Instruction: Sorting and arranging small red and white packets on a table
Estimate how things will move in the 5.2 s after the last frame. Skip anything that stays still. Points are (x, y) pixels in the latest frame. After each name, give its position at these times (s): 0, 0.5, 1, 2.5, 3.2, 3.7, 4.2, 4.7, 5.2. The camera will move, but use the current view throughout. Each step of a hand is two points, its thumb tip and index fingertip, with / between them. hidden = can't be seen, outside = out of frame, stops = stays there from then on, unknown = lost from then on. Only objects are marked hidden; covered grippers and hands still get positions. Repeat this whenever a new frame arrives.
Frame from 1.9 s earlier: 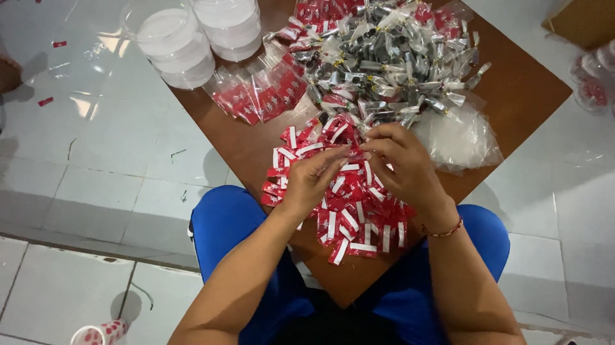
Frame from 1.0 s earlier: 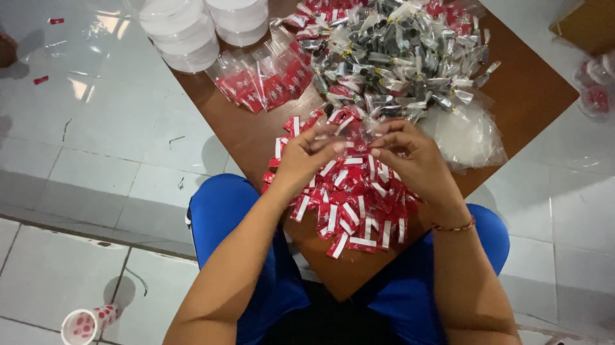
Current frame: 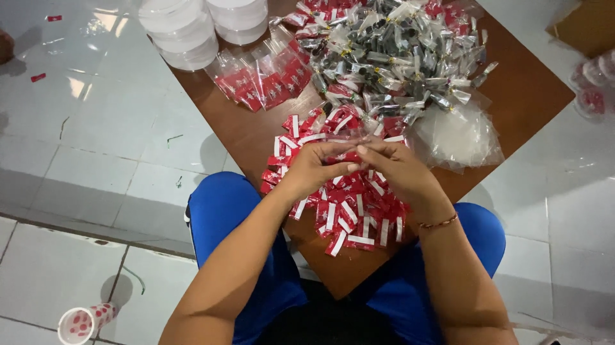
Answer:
clear plastic bag with red packets: (350, 149) (352, 142) (325, 126) (347, 126) (350, 128) (354, 137) (362, 145) (357, 148) (361, 154)
small red and white packet: hidden hidden hidden (383, 124) (366, 130) (360, 140) (367, 147) (355, 152) (347, 156)
left hand: (356, 166)/(356, 141) (343, 147)/(348, 137) (317, 122)/(315, 114) (327, 131)/(325, 122) (329, 131)/(327, 121) (338, 139)/(338, 128) (344, 149)/(345, 136) (352, 164)/(352, 147) (355, 173)/(360, 152)
right hand: (358, 146)/(349, 152) (362, 142)/(355, 140) (352, 177)/(361, 167) (397, 125)/(396, 116) (378, 135)/(381, 125) (370, 143)/(380, 127) (364, 156)/(379, 120) (370, 155)/(373, 138) (358, 164)/(361, 148)

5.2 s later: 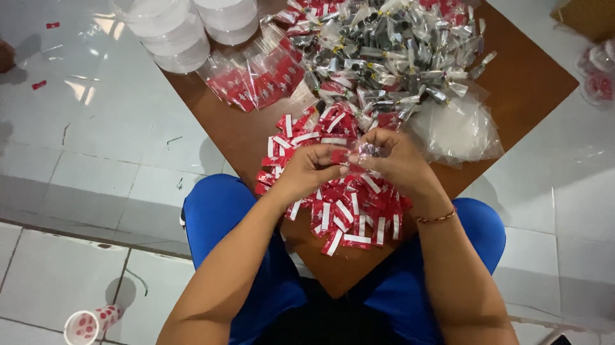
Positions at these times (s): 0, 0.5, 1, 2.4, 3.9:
clear plastic bag with red packets: (354, 152) (353, 153) (338, 126) (351, 134) (351, 151)
small red and white packet: (340, 155) (342, 154) (334, 132) hidden hidden
left hand: (348, 172)/(353, 151) (343, 163)/(347, 149) (319, 136)/(318, 123) (330, 145)/(329, 134) (344, 162)/(345, 152)
right hand: (351, 163)/(354, 147) (358, 156)/(354, 148) (374, 153)/(373, 145) (374, 134)/(375, 125) (357, 158)/(362, 143)

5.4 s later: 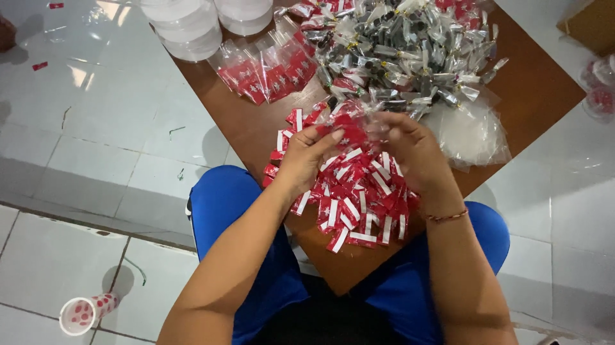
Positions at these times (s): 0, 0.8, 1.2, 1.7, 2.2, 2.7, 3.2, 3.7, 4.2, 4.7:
clear plastic bag with red packets: (354, 123) (362, 133) (361, 135) (285, 70) (274, 75) (279, 53) stops
left hand: (342, 133)/(342, 126) (344, 140)/(346, 131) (342, 141)/(344, 130) (267, 80)/(266, 77) (251, 91)/(251, 94) (302, 105)/(312, 71) (286, 90)/(306, 66) (286, 83)/(306, 59) (295, 72)/(294, 35) (321, 89)/(288, 49)
right hand: (386, 130)/(377, 117) (382, 132)/(377, 127) (379, 134)/(376, 131) (401, 125)/(395, 122) (397, 127)/(393, 123) (395, 130)/(391, 126) (398, 129)/(394, 126) (394, 128)/(392, 127) (427, 122)/(419, 116) (445, 136)/(476, 117)

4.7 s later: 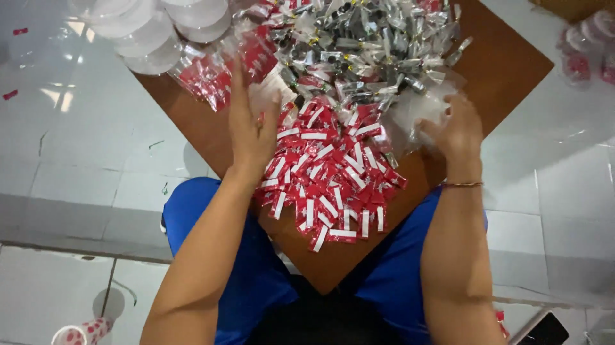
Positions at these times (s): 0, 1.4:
left hand: (275, 92)/(234, 56) (299, 124)/(273, 85)
right hand: (416, 123)/(444, 101) (439, 113)/(453, 96)

